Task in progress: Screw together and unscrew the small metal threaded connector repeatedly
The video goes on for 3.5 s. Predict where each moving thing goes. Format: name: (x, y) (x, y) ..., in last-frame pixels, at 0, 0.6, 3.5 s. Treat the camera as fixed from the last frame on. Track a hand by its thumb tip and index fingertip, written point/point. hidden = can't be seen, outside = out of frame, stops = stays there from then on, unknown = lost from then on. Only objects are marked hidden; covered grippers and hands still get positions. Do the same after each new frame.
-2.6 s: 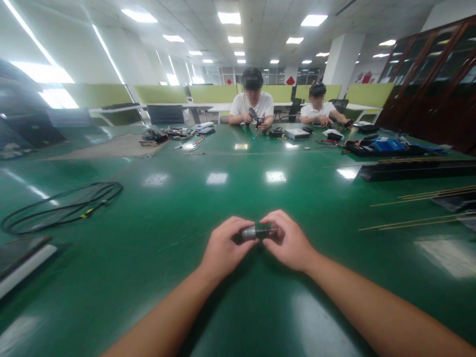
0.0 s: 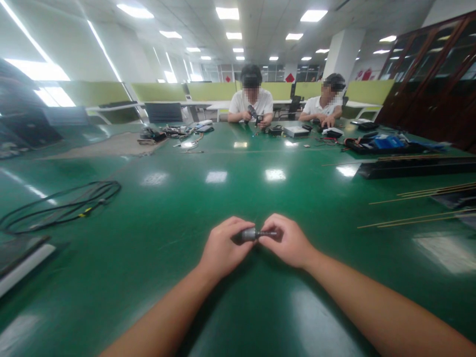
left hand: (252, 238)/(256, 229) (251, 237)/(254, 227) (199, 282)/(216, 272)
right hand: (263, 239)/(264, 236) (265, 235)/(266, 234) (258, 229)/(262, 233)

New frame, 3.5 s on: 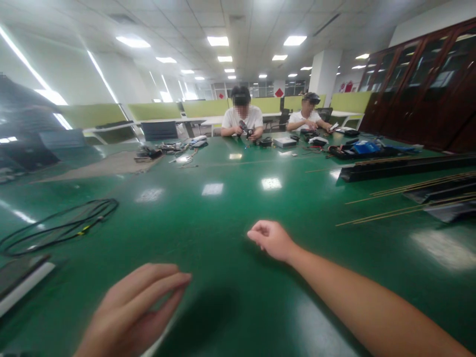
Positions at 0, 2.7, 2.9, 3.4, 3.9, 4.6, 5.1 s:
small metal threaded connector: hidden (169, 240) (231, 235) (233, 239) (240, 243) (232, 229) (233, 236)
left hand: (193, 282)/(207, 270) (181, 246)/(175, 230) (237, 239)/(237, 226) (239, 243)/(237, 226) (241, 247)/(241, 240) (238, 235)/(232, 223) (242, 240)/(238, 224)
right hand: (248, 234)/(252, 238) (244, 250)/(248, 249) (247, 246)/(245, 237) (249, 250)/(245, 233) (248, 252)/(243, 235) stops

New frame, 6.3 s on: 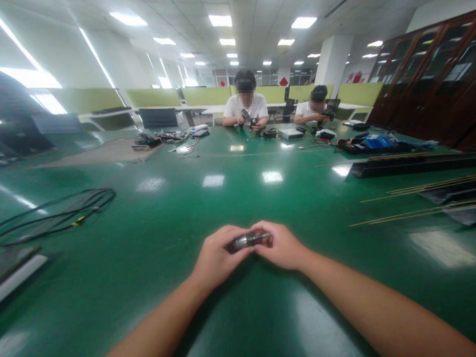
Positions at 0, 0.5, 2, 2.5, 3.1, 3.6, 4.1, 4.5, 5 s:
left hand: (252, 248)/(253, 236) (250, 247)/(250, 234) (249, 248)/(249, 240) (250, 248)/(249, 239) (249, 247)/(249, 238) (248, 246)/(248, 239) (245, 245)/(246, 236) (244, 245)/(245, 235) (242, 243)/(243, 233)
right hand: (256, 249)/(250, 236) (258, 248)/(251, 236) (255, 249)/(252, 244) (256, 248)/(253, 246) (255, 248)/(254, 245) (255, 247)/(255, 245) (255, 247)/(256, 243) stops

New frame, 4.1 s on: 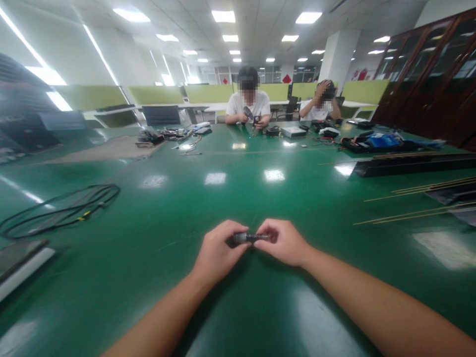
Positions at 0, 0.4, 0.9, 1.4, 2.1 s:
small metal threaded connector: (245, 238) (243, 236) (242, 235) (239, 234) (225, 222)
left hand: (247, 241)/(249, 233) (246, 241)/(247, 232) (244, 240)/(245, 230) (242, 238)/(243, 230) (236, 225)/(228, 219)
right hand: (257, 244)/(258, 240) (258, 241)/(259, 238) (259, 240)/(260, 238) (259, 240)/(261, 237) (264, 221)/(266, 226)

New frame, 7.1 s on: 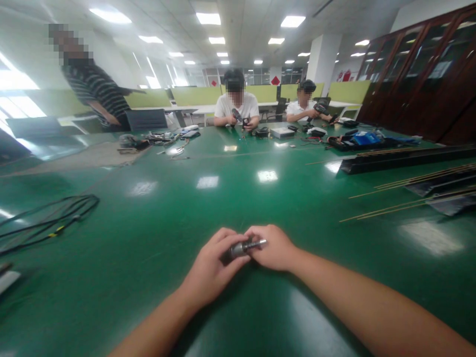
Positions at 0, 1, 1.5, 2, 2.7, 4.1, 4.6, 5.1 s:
small metal threaded connector: (242, 248) (241, 241) (243, 241) (243, 243) (243, 240) (240, 240) stops
left hand: (245, 255)/(250, 241) (242, 245)/(242, 238) (243, 249)/(244, 239) (243, 248)/(244, 238) (242, 248)/(242, 237) (240, 246)/(241, 236) stops
right hand: (251, 250)/(244, 246) (248, 248)/(245, 240) (249, 247)/(249, 245) (249, 248)/(251, 246) (248, 246)/(250, 245) (248, 246)/(252, 244) stops

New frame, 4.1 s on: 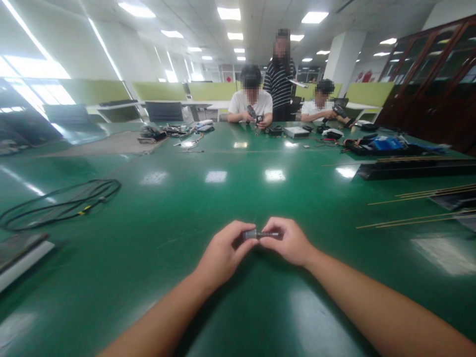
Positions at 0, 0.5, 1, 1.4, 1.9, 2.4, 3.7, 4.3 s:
small metal threaded connector: (254, 234) (254, 233) (251, 231) (251, 229) (249, 228) (247, 226) (246, 225) (238, 219)
left hand: (253, 240)/(255, 230) (253, 240)/(255, 229) (251, 237)/(253, 228) (250, 236)/(253, 226) (248, 233)/(250, 224) (247, 231)/(248, 222) (246, 230)/(247, 221) (241, 224)/(238, 215)
right hand: (261, 241)/(265, 239) (261, 240)/(266, 240) (262, 238)/(266, 237) (262, 236)/(266, 235) (263, 233)/(267, 233) (264, 232)/(268, 232) (265, 232)/(270, 231) (269, 223)/(274, 228)

